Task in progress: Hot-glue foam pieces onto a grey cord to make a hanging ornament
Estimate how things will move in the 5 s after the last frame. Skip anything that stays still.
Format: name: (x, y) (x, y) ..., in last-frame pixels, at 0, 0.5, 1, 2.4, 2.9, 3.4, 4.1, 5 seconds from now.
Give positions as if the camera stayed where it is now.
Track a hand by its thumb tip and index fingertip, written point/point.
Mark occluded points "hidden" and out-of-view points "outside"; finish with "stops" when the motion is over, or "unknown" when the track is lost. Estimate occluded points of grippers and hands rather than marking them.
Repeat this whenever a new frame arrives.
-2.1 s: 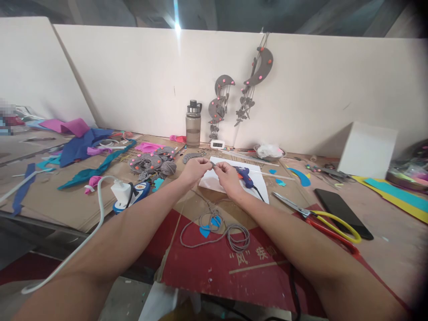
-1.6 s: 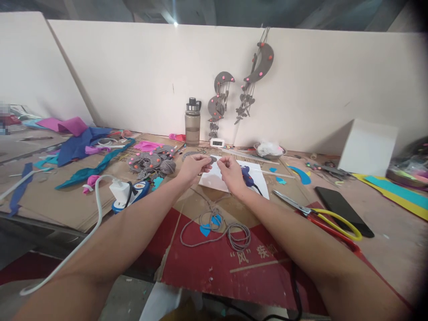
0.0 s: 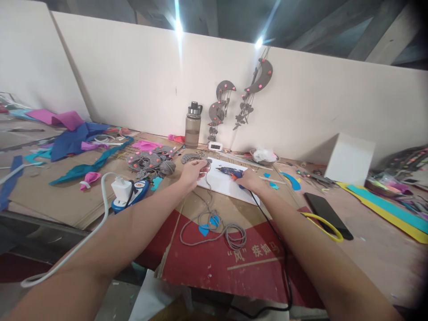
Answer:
blue hot glue gun: (234, 172) (236, 161) (231, 164) (228, 166) (228, 166) (234, 168) (243, 179) (243, 179)
right hand: (236, 182)/(239, 180) (233, 175)/(234, 166) (226, 176)/(227, 171) (226, 177)/(226, 169) (225, 177)/(225, 170) (232, 176)/(234, 175) (214, 163)/(220, 159) (216, 161)/(215, 163)

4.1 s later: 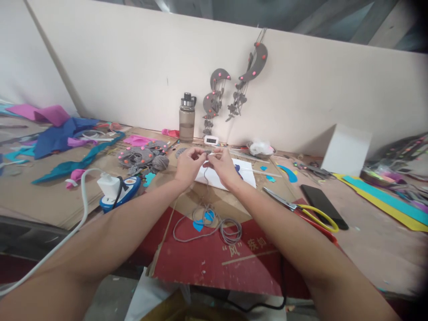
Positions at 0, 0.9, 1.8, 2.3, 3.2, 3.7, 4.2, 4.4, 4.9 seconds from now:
small grey foam piece: (207, 154) (209, 156) (208, 158) (209, 159) (205, 165) stops
left hand: (206, 155)/(205, 155) (211, 156)/(208, 157) (207, 159)/(207, 160) (209, 160)/(206, 164) (205, 165)/(201, 167) (204, 164)/(201, 167) unknown
right hand: (208, 157)/(215, 152) (211, 155)/(210, 156) (211, 159)/(210, 159) (210, 160)/(210, 162) (207, 171)/(208, 162) (209, 170)/(206, 167) (210, 163)/(208, 167) (230, 155)/(229, 154) (309, 218)/(300, 210)

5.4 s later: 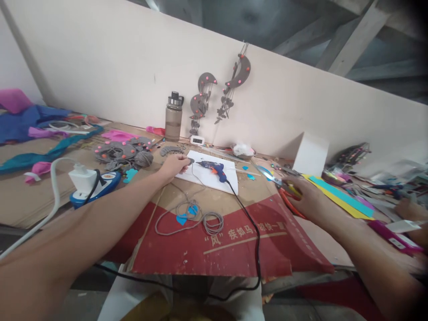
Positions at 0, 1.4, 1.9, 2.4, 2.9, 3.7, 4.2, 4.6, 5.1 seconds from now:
scissors with red and yellow handles: (284, 187) (226, 168) (223, 168) (224, 167) (223, 168) (223, 169) (222, 170) (222, 170) (234, 163)
right hand: (283, 191)/(279, 180) (230, 172)/(225, 161) (230, 174)/(224, 161) (230, 173)/(224, 161) (230, 175)/(223, 162) (228, 175)/(220, 164) (226, 176)/(220, 164) (225, 177)/(219, 165) (236, 166)/(234, 158)

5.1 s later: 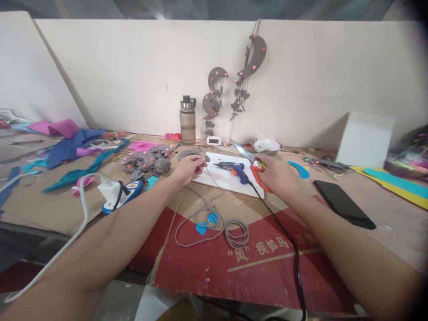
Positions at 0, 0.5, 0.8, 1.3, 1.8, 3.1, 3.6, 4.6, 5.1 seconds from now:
scissors with red and yellow handles: (255, 162) (273, 175) (282, 179) (282, 179) (282, 179) (282, 179) (282, 179) (279, 178) (277, 154)
small grey foam piece: (207, 160) (208, 161) (209, 162) (208, 160) (217, 160) (232, 173) (232, 173) (223, 171) (221, 168)
left hand: (207, 159)/(206, 163) (210, 161)/(207, 164) (211, 161)/(208, 165) (209, 161)/(206, 164) (219, 161)/(215, 165) (236, 175)/(231, 176) (236, 175)/(231, 177) (228, 175)/(223, 175) (226, 171)/(221, 173)
right hand: (259, 166)/(256, 157) (274, 175)/(276, 172) (238, 173)/(236, 171) (239, 205)/(237, 209) (237, 177)/(235, 175) (232, 177)/(234, 179) (232, 178)/(235, 181) (281, 181)/(279, 176) (274, 165)/(274, 148)

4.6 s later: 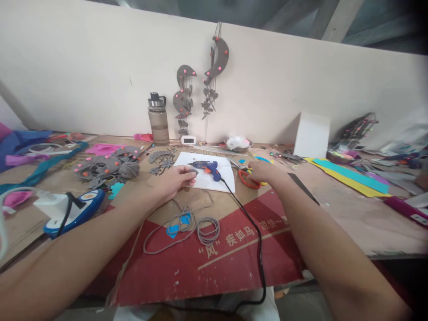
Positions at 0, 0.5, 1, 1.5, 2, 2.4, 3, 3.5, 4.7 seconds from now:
scissors with red and yellow handles: (247, 173) (244, 151) (214, 168) (212, 170) (212, 171) (212, 171) (221, 170) (247, 168) (252, 174)
small grey foam piece: (195, 170) (192, 168) (185, 155) (183, 158) (184, 159) (185, 158) (187, 158) (186, 161) (182, 162)
left hand: (199, 174)/(195, 175) (197, 171)/(193, 173) (189, 157)/(187, 157) (189, 159)/(189, 156) (190, 159)/(188, 160) (190, 159)/(188, 162) (190, 160)/(189, 161) (186, 164)/(185, 160) (183, 161)/(180, 162)
right hand: (249, 176)/(248, 171) (242, 161)/(242, 146) (214, 172)/(211, 160) (214, 175)/(210, 162) (215, 175)/(210, 164) (215, 175)/(210, 165) (219, 167)/(218, 160) (245, 170)/(250, 168) (210, 174)/(215, 174)

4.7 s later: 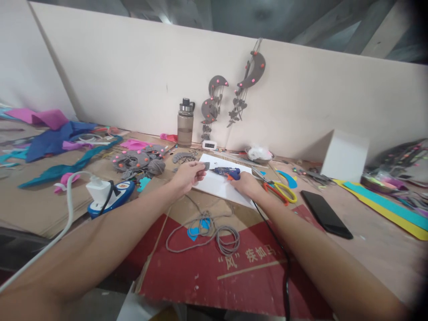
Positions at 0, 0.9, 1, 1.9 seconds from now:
blue hot glue gun: (230, 173) (245, 153) (248, 150) (229, 168)
left hand: (207, 166)/(204, 166) (205, 168)/(202, 167) (205, 168)/(202, 167) (199, 164)/(199, 165)

